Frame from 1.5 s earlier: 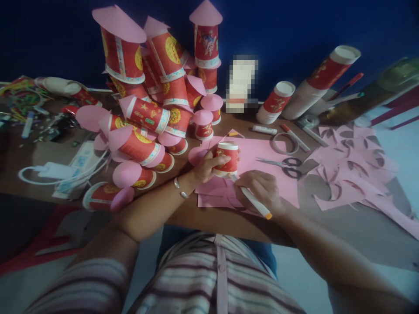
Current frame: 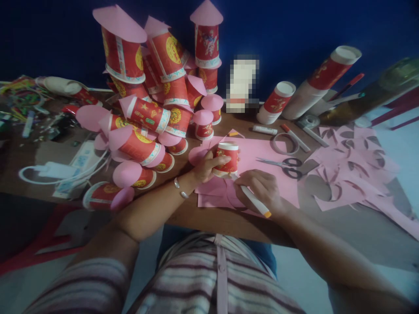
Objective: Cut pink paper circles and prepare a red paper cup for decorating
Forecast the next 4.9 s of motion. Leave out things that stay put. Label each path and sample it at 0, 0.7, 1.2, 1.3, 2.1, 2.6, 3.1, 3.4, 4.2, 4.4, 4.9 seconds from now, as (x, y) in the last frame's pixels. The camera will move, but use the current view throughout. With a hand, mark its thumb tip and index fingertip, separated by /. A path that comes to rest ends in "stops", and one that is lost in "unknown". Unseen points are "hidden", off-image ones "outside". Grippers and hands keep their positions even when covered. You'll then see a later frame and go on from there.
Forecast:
right hand: (238, 182)/(235, 187) (238, 186)/(237, 192) (234, 189)/(234, 194) (235, 188)/(236, 192) (237, 183)/(237, 188) (237, 183)/(236, 187) (238, 180)/(237, 185) (239, 180)/(237, 186) (239, 184)/(237, 189) (238, 187)/(238, 193) (234, 189)/(232, 195)

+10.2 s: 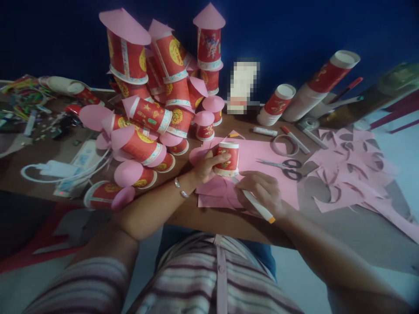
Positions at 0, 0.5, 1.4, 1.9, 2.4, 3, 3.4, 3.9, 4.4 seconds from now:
red patterned paper cup: (227, 160) (226, 158) (220, 153) (219, 152) (221, 152) (224, 150) (225, 152) stops
white marker with orange end: (257, 205) (256, 205) (253, 167) (247, 166) (249, 157) (248, 168) (247, 174) stops
left hand: (231, 156)/(232, 150) (227, 153)/(231, 149) (217, 145)/(228, 143) (218, 146)/(223, 145) (219, 145)/(218, 142) (219, 143)/(223, 143) (223, 147)/(228, 144) (215, 138)/(223, 132) (223, 147)/(227, 144)
right hand: (238, 188)/(236, 192) (237, 187)/(236, 191) (244, 166)/(241, 158) (234, 177)/(238, 159) (241, 156)/(242, 148) (236, 166)/(236, 162) (236, 167)/(235, 167) stops

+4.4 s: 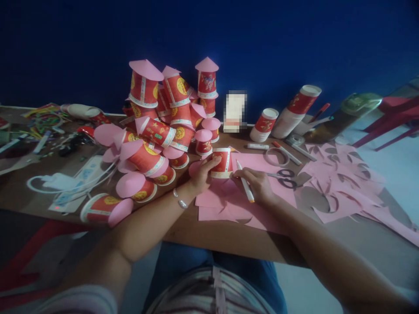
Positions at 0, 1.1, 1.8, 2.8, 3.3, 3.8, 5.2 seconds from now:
white marker with orange end: (245, 182) (244, 185) (253, 183) (248, 177) (252, 177) (255, 174) (255, 174)
right hand: (234, 177)/(233, 178) (232, 180)/(231, 178) (241, 172)/(234, 166) (236, 167)/(231, 159) (241, 167)/(235, 161) (244, 164)/(240, 157) (244, 164)/(240, 160)

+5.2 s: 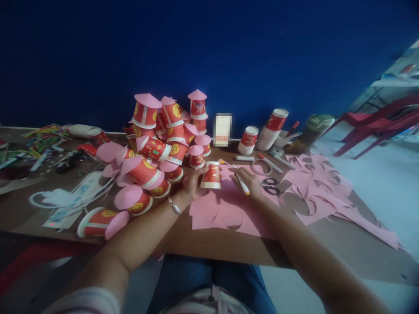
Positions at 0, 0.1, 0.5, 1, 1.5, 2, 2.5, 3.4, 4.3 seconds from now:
white marker with orange end: (242, 183) (241, 184) (239, 185) (247, 195) (239, 212) (239, 218) (236, 218) (237, 220) (240, 215)
right hand: (232, 175)/(229, 172) (232, 175)/(228, 172) (231, 176)/(226, 172) (231, 183)/(225, 175) (225, 203)/(221, 198) (223, 208)/(221, 202) (221, 209)/(218, 203) (223, 210)/(220, 204) (225, 205)/(222, 199)

